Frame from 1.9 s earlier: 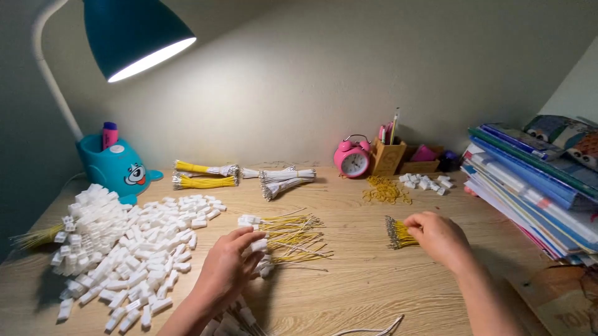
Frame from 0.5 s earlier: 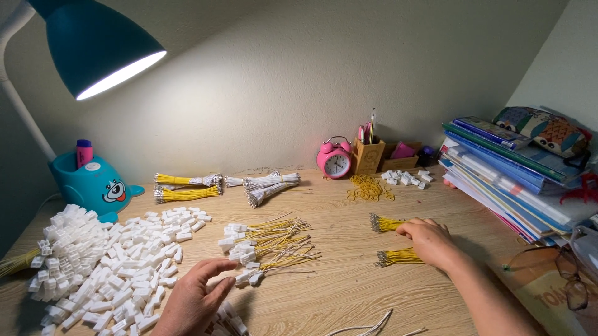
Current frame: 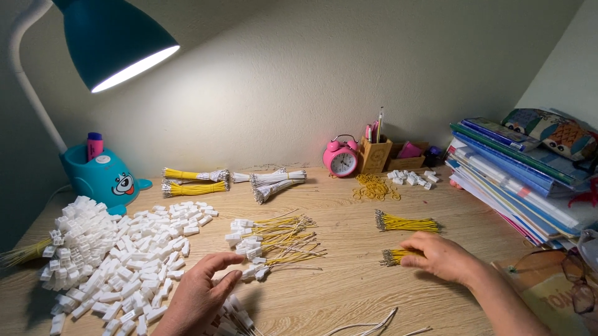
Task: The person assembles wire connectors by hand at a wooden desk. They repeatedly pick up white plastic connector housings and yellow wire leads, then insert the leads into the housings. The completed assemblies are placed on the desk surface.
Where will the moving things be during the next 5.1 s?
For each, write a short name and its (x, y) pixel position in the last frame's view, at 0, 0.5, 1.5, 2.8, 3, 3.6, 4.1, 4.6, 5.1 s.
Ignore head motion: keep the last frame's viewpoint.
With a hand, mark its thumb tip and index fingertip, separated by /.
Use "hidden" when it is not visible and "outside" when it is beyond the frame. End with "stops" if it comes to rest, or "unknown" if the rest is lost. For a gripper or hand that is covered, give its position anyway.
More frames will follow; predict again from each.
bundle of yellow wire leads: (402, 257) (400, 256) (317, 230) (283, 261) (293, 251) (297, 253) (287, 260) (292, 259) (287, 262)
white connector with white wire: hidden hidden hidden outside outside (284, 296) (264, 265) stops
left hand: (238, 273)/(244, 260) (244, 274)/(248, 262) (268, 259)/(267, 255) (268, 266)/(265, 255) (298, 332)/(298, 307) (285, 300)/(286, 297) (260, 263)/(263, 255) stops
right hand: (399, 261)/(399, 247) (416, 267)/(415, 265) (309, 233)/(321, 238) (294, 248)/(302, 257) (301, 237)/(318, 247) (297, 248)/(317, 257) (293, 257)/(301, 267) (291, 253)/(308, 262) (289, 254)/(312, 261)

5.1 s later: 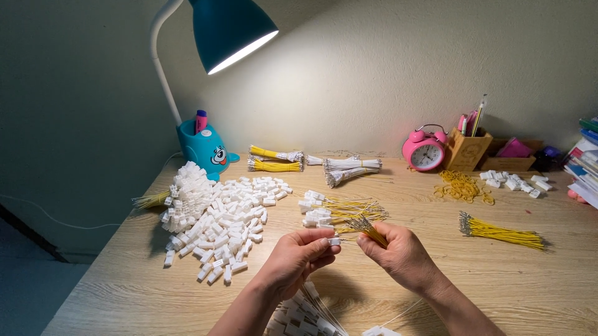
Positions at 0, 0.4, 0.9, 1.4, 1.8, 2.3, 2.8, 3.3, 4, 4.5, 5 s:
bundle of yellow wire leads: (375, 235) (372, 238) (371, 239) (376, 231) (373, 235) (375, 234) (372, 238) (372, 238) (363, 242) (424, 205) (415, 209)
white connector with white wire: (335, 242) (336, 243) (336, 242) (333, 241) (334, 241) (334, 243) (336, 244) (336, 246) (339, 247) (318, 217) hidden
white connector with white wire: hidden hidden hidden hidden hidden hidden hidden hidden hidden (372, 335) (356, 310)
left hand: (328, 241)/(333, 234) (329, 242)/(335, 236) (329, 242)/(335, 235) (327, 241)/(333, 234) (328, 241)/(334, 234) (328, 242)/(335, 235) (329, 243)/(334, 235) (331, 244)/(337, 238) (333, 245)/(338, 241) (315, 225)/(320, 218) outside/(368, 318)
right hand: (359, 238)/(383, 250) (356, 243)/(370, 254) (355, 242)/(378, 254) (361, 240)/(368, 248) (357, 244)/(366, 252) (358, 242)/(378, 252) (358, 244)/(384, 253) (358, 246)/(373, 255) (351, 246)/(376, 257) (412, 202)/(414, 227) (401, 206)/(400, 213)

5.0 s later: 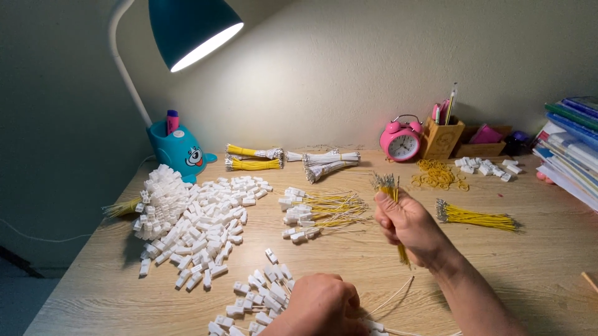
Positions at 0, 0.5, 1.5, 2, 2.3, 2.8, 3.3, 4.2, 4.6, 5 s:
bundle of yellow wire leads: (392, 198) (373, 212) (347, 233) (349, 230) (359, 224) (352, 231) (350, 231) (345, 234) (343, 237) (377, 201)
white connector with white wire: (338, 302) (321, 279) (319, 239) (317, 240) (314, 239) (310, 237) (313, 241) (314, 242) (317, 244) (307, 224)
left hand: (363, 332)/(352, 308) (333, 287)/(330, 280) (323, 241)/(323, 241) (320, 241)/(321, 236) (309, 236)/(320, 227) (307, 226)/(311, 233) (308, 227)/(319, 240) (309, 227)/(317, 240) (313, 230)/(317, 243) (306, 213)/(310, 224)
right hand: (378, 196)/(378, 203) (363, 213)/(353, 214) (330, 241)/(337, 245) (332, 238)/(337, 243) (339, 233)/(344, 237) (337, 237)/(360, 248) (337, 238)/(358, 247) (333, 240)/(354, 251) (329, 243)/(354, 252) (365, 208)/(356, 212)

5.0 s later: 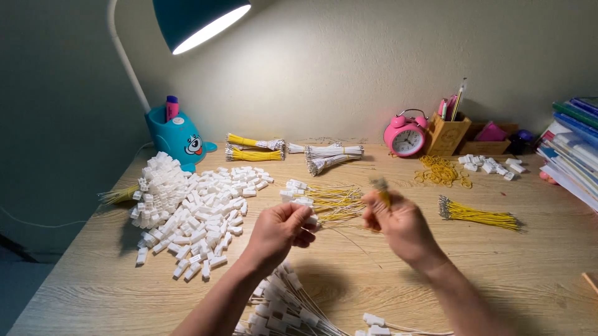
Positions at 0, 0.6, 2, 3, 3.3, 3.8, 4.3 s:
bundle of yellow wire leads: (383, 197) (405, 200) (371, 214) (361, 218) (360, 222) (359, 222) (349, 227)
white connector with white wire: hidden (375, 322) (319, 244) (319, 230) (320, 229) (321, 230) (327, 234)
left hand: (310, 208)/(313, 218) (333, 243)/(336, 218) (323, 231)/(329, 227) (316, 224)/(322, 224) (315, 227)/(320, 224) (316, 227)/(323, 227) (321, 230)/(326, 228)
right hand: (370, 204)/(361, 208) (395, 194)/(385, 197) (350, 222)/(350, 219) (346, 224)/(344, 224) (346, 225)/(366, 237) (346, 226)/(366, 238) (337, 232)/(362, 240)

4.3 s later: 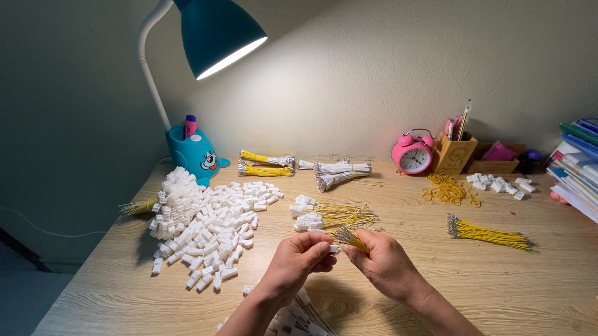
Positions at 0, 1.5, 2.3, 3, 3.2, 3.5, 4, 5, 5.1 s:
bundle of yellow wire leads: (356, 242) (422, 203) (362, 240) (367, 236) (369, 235) (367, 236) (359, 240) (372, 226) (406, 214)
white connector with white wire: (335, 248) (323, 259) stops
white connector with white wire: hidden hidden (331, 244) (329, 244) (329, 242) (330, 243) (332, 245) (335, 241) (328, 231)
left hand: (328, 244)/(333, 242) outside (334, 242)/(334, 245) (324, 239)/(328, 234) (327, 241)/(328, 236) (328, 243)/(330, 236) (328, 246)/(333, 238) (337, 245)/(340, 236) (329, 236)/(335, 228)
right hand: (344, 247)/(369, 256) (409, 200)/(401, 207) (346, 246)/(354, 255) (352, 245)/(359, 254) (354, 243)/(364, 253) (352, 244)/(360, 254) (349, 246)/(370, 257) (362, 235)/(358, 245) (388, 217)/(378, 215)

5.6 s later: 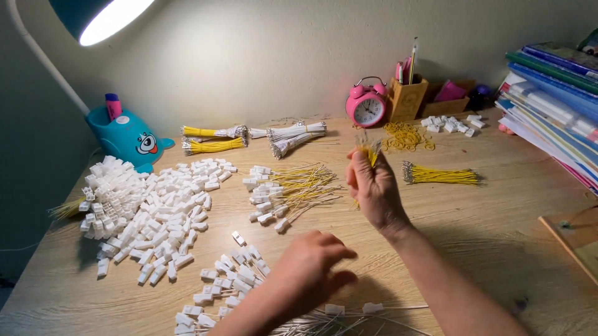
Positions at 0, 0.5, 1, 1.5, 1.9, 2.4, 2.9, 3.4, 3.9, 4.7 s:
bundle of yellow wire leads: (370, 161) (357, 174) (326, 193) (324, 198) (326, 196) (322, 198) (315, 204) (328, 185) (374, 153) (344, 183)
white connector with white wire: (335, 310) (311, 258) (290, 211) (289, 213) (287, 208) (290, 210) (294, 214) (289, 212) hidden hidden
left hand: (358, 278)/(357, 258) (365, 290)/(365, 283) (296, 207)/(299, 204) (293, 207)/(297, 210) (285, 206)/(289, 197) (289, 210)/(293, 201) (294, 214)/(296, 207) (293, 214)/(295, 203) (321, 261)/(323, 241) (340, 309)/(343, 304)
right hand: (358, 154)/(348, 165) (343, 168)/(332, 174) (311, 203)/(324, 218) (307, 207)/(314, 211) (313, 202)/(327, 211) (310, 205)/(322, 213) (302, 210)/(324, 217) (317, 193)/(317, 205) (362, 149)/(356, 163) (329, 180)/(319, 186)

